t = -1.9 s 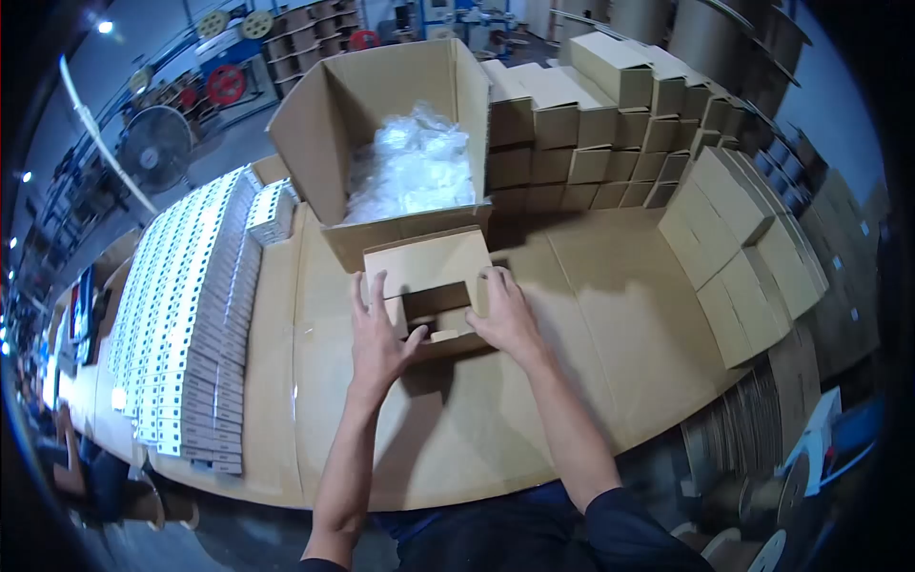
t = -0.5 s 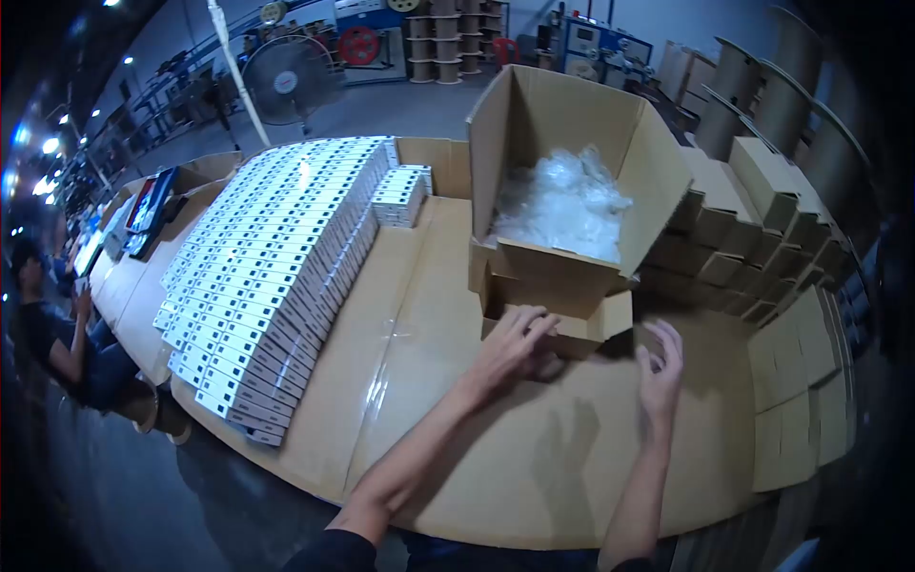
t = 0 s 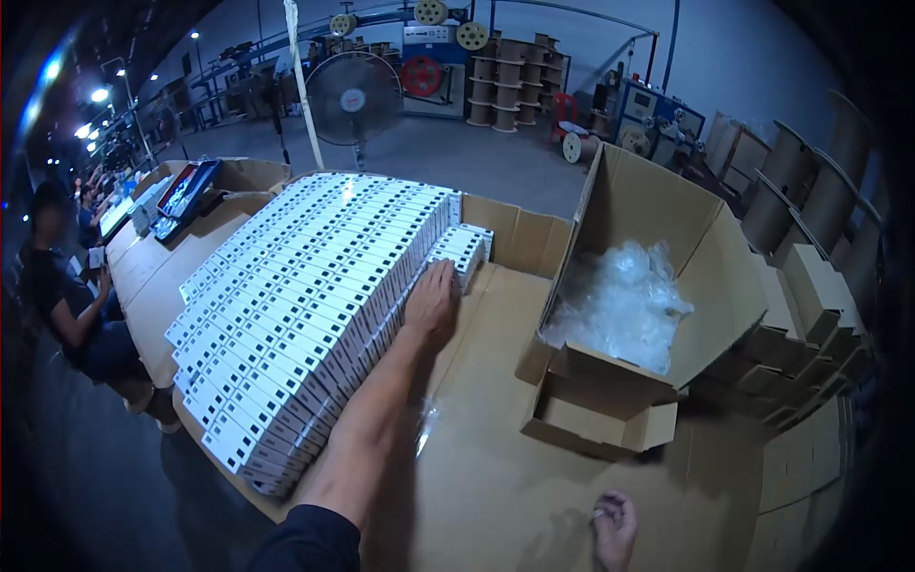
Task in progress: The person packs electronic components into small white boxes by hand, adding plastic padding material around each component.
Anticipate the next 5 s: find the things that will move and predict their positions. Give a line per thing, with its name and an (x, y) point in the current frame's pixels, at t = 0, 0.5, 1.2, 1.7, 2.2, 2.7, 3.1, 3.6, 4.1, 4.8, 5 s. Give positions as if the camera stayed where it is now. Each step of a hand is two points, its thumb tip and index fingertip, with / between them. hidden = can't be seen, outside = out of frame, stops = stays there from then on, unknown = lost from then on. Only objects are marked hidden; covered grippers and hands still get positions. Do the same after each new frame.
small white product box: (448, 262) (449, 291) (574, 490) (586, 485) (623, 490) (613, 492) (608, 497) (603, 499) (603, 498) (613, 493) (609, 489)
clear plastic bag: hidden hidden hidden (670, 272) (621, 451) (585, 509) (585, 498) (588, 501) (573, 504) (586, 491) (577, 485)
left hand: (453, 291)/(448, 264) (438, 304)/(444, 291) (638, 414)/(641, 396) (672, 286)/(668, 276) (628, 452)/(621, 439) (586, 498)/(581, 492) (578, 498)/(578, 487) (595, 497)/(605, 485) (583, 520)/(573, 482) (583, 500)/(566, 430) (577, 510)/(580, 467)
right hand: (596, 514)/(607, 494) (525, 516)/(530, 496) (576, 498)/(588, 475) (588, 498)/(580, 492) (635, 518)/(614, 479) (598, 510)/(601, 504) (588, 513)/(591, 509) (584, 511)/(589, 508) (582, 513)/(590, 509) (587, 506)/(595, 503) (588, 508)/(595, 497)

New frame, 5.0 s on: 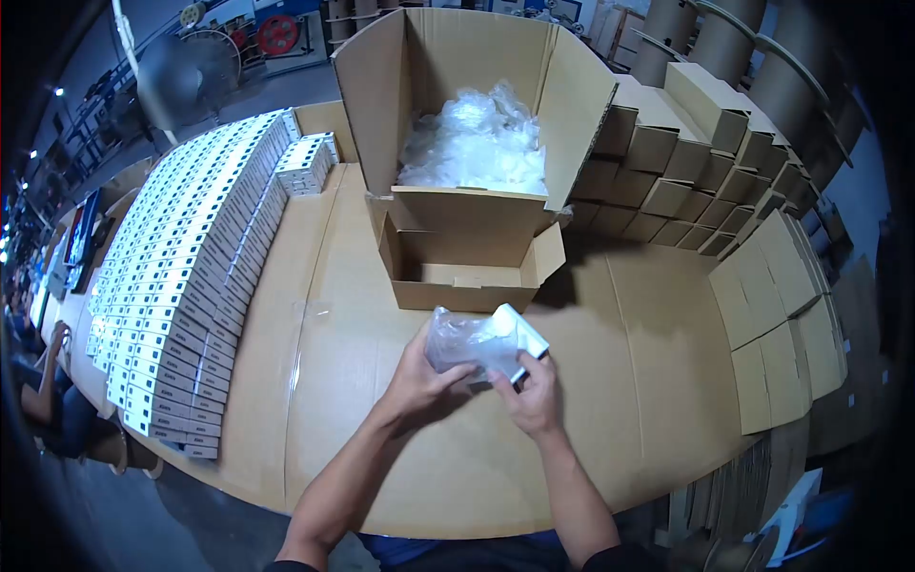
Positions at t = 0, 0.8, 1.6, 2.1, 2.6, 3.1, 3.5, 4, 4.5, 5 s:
small white product box: (515, 342) (515, 313) (543, 316) (486, 304) (466, 334) (469, 345) (469, 365) (463, 367) (466, 373) (454, 379)
clear plastic bag: (470, 345) (477, 353) (484, 354) (477, 357) (464, 368) (467, 365) (470, 362) (462, 362) (466, 370) (451, 379)
left hand: (478, 372)/(464, 322) (474, 368)/(468, 334) (474, 369)/(472, 343) (469, 365)/(464, 330) (453, 338)/(456, 335) (431, 326)/(439, 305) (436, 349)/(440, 310) (447, 364)/(435, 320) (449, 373)/(439, 375) (432, 354)/(418, 355)
right hand: (496, 370)/(504, 355) (532, 319)/(554, 300) (554, 315)/(574, 297) (486, 288)/(498, 267) (476, 313)/(485, 309) (488, 356)/(504, 338) (507, 363)/(507, 363) (475, 374)/(483, 340) (534, 351)/(538, 348) (482, 393)/(481, 381)

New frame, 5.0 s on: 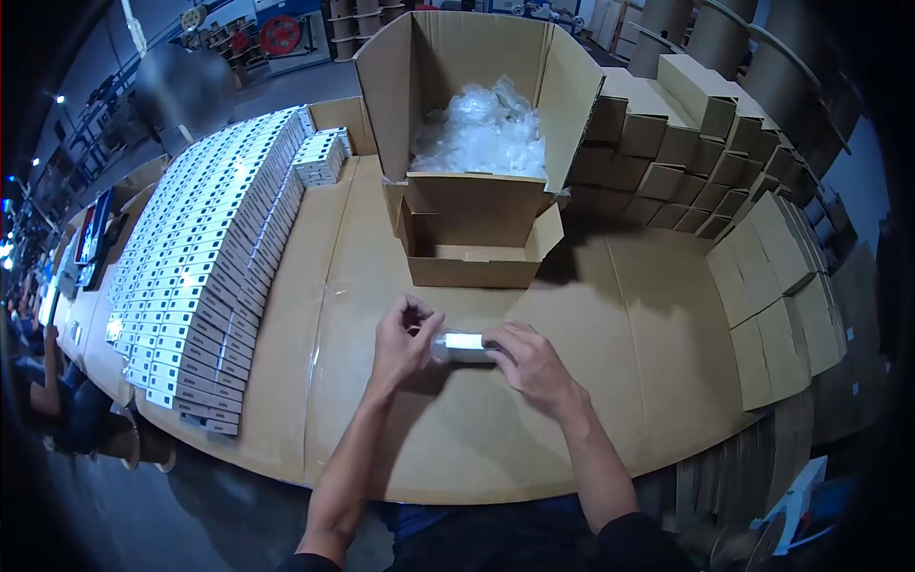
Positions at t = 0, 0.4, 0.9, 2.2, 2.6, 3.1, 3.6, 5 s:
small white product box: (466, 346) (471, 347) (534, 225) (528, 239) stops
clear plastic bag: (463, 346) (471, 347) (533, 221) (528, 237) stops
small white product box: hidden hidden hidden (303, 202) (458, 315) (467, 313) (477, 308) (493, 302)
clear plastic bag: hidden hidden hidden hidden hidden (479, 132) (479, 105) (452, 275)
left hand: (445, 320)/(432, 322) (454, 357)/(461, 319) (325, 201)/(319, 185) (312, 231)/(297, 209) (437, 335)/(424, 301) (484, 143)/(476, 135) (486, 96)/(469, 89) (424, 235)/(431, 229)
right hand: (492, 354)/(491, 342) (497, 357)/(491, 340) (533, 247)/(544, 233) (437, 310)/(475, 258) (459, 323)/(471, 287) (471, 335)/(473, 300) (477, 334)/(482, 291) (492, 333)/(483, 324)

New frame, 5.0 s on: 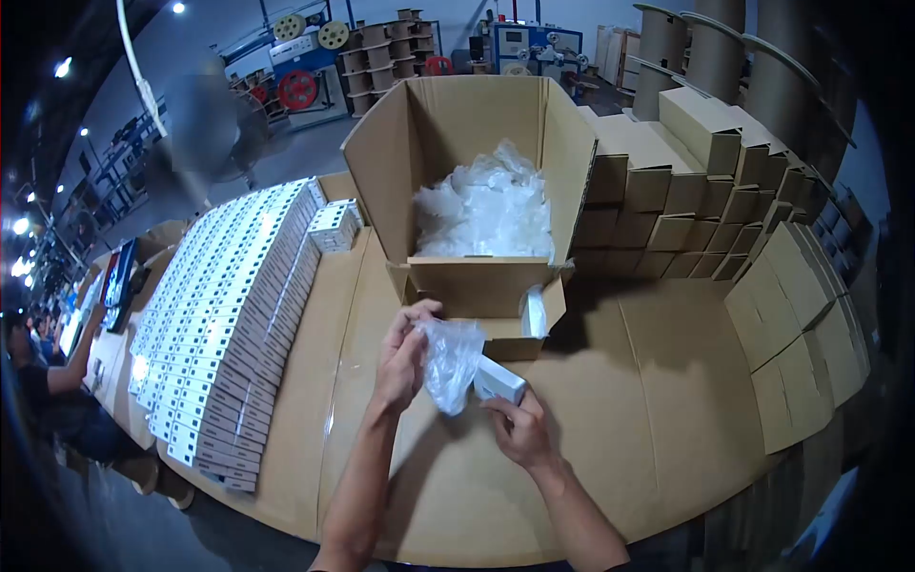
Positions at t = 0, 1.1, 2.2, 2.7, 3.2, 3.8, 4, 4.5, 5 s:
small white product box: (496, 382) (513, 388) (516, 389) (512, 390) (542, 364) (541, 381) (525, 384) (484, 374) (459, 374)
clear plastic bag: (450, 363) (477, 385) (469, 372) (466, 376) (494, 412) (493, 411) (494, 415) (478, 403) (462, 405)
left hand: (422, 326)/(429, 319) (445, 372)/(452, 381) (465, 396)/(438, 358) (464, 403)/(458, 382) (487, 429)/(489, 412) (484, 427)/(486, 410) (484, 426)/(486, 411) (466, 399)/(475, 392) (446, 383)/(465, 382)
right hand: (495, 411)/(486, 404) (485, 405)/(498, 403) (489, 405)/(502, 408) (489, 408)/(495, 402) (537, 385)/(577, 363) (553, 379)/(574, 363) (534, 374)/(550, 356) (493, 361)/(508, 343) (492, 407)/(484, 392)

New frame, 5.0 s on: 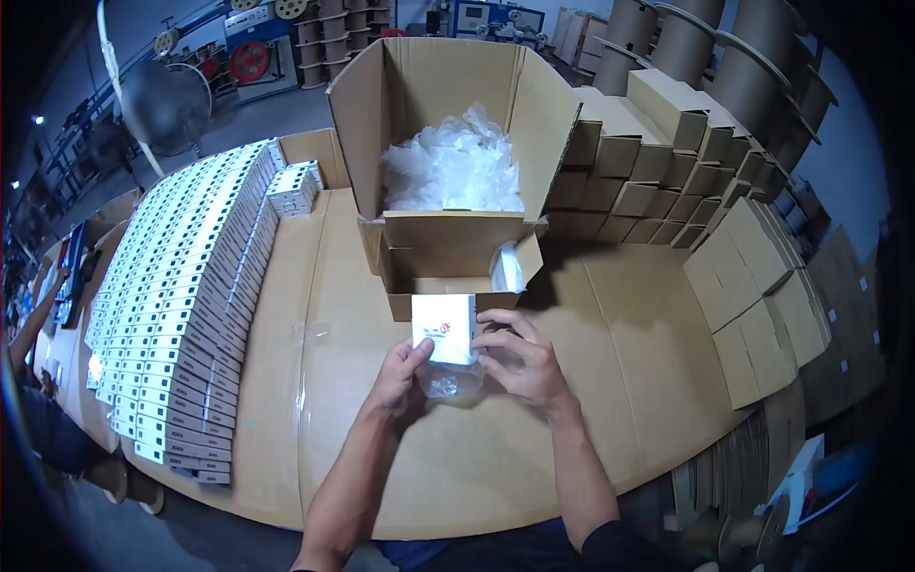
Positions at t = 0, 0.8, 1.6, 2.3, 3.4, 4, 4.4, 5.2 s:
small white product box: (443, 329) (459, 347) (460, 379) (451, 379) (509, 260) (495, 275) stops
clear plastic bag: (449, 362) (459, 350) (460, 378) (449, 381) (510, 256) (494, 272) stops
small white product box: hidden hidden hidden hidden (282, 189) (280, 188) (281, 186) (447, 361)
left hand: (428, 341)/(445, 340) (417, 331)/(425, 302) (450, 383)/(447, 367) (424, 358)/(418, 377) (303, 218)/(300, 202) (295, 205)/(290, 192) (290, 205)/(286, 193) (418, 310)/(407, 299)
right hand: (483, 360)/(476, 344) (494, 343)/(494, 339) (477, 378)/(471, 372) (482, 388)/(479, 379) (512, 279)/(523, 266) (499, 276)/(505, 271) (494, 296)/(508, 276) (447, 383)/(459, 354)

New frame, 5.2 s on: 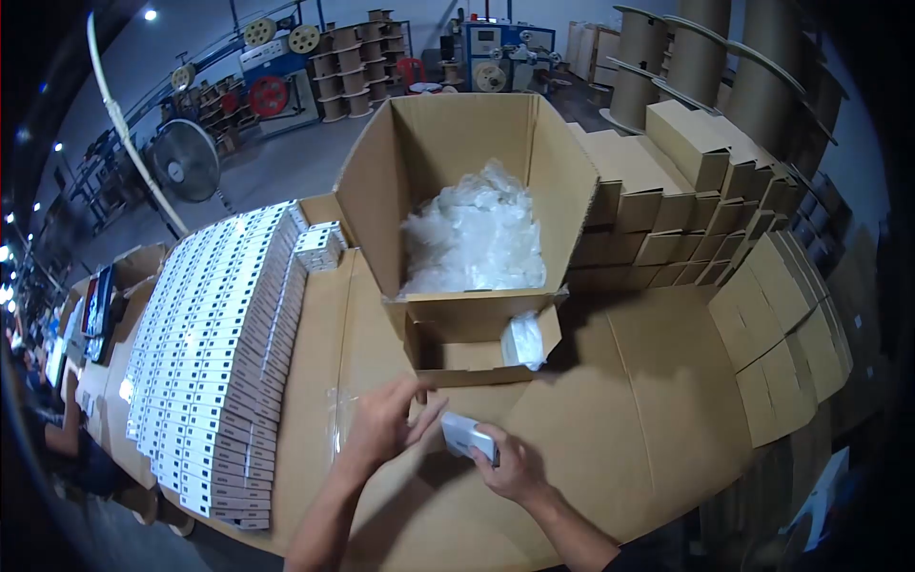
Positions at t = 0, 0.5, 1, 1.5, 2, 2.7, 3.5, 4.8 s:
small white product box: (469, 438) (470, 426) (468, 432) (511, 425) (501, 426) (515, 423) (498, 432) (509, 435)
clear plastic bag: hidden (454, 207) (460, 172) (475, 423) (467, 435) (471, 425) (458, 432) (485, 449)
left hand: (440, 400)/(429, 392) (471, 229)/(466, 206) (444, 171)/(444, 171) (450, 406)/(452, 405) (435, 406)/(439, 410) (457, 422)/(445, 404) (445, 419)/(433, 406) (497, 445)/(481, 438)
right hand: (470, 452)/(481, 428) (488, 447)/(472, 429) (482, 444)/(471, 429) (502, 439)/(497, 432) (488, 443)/(501, 430) (507, 436)/(510, 436) (492, 451)/(497, 444) (496, 455)/(504, 444)

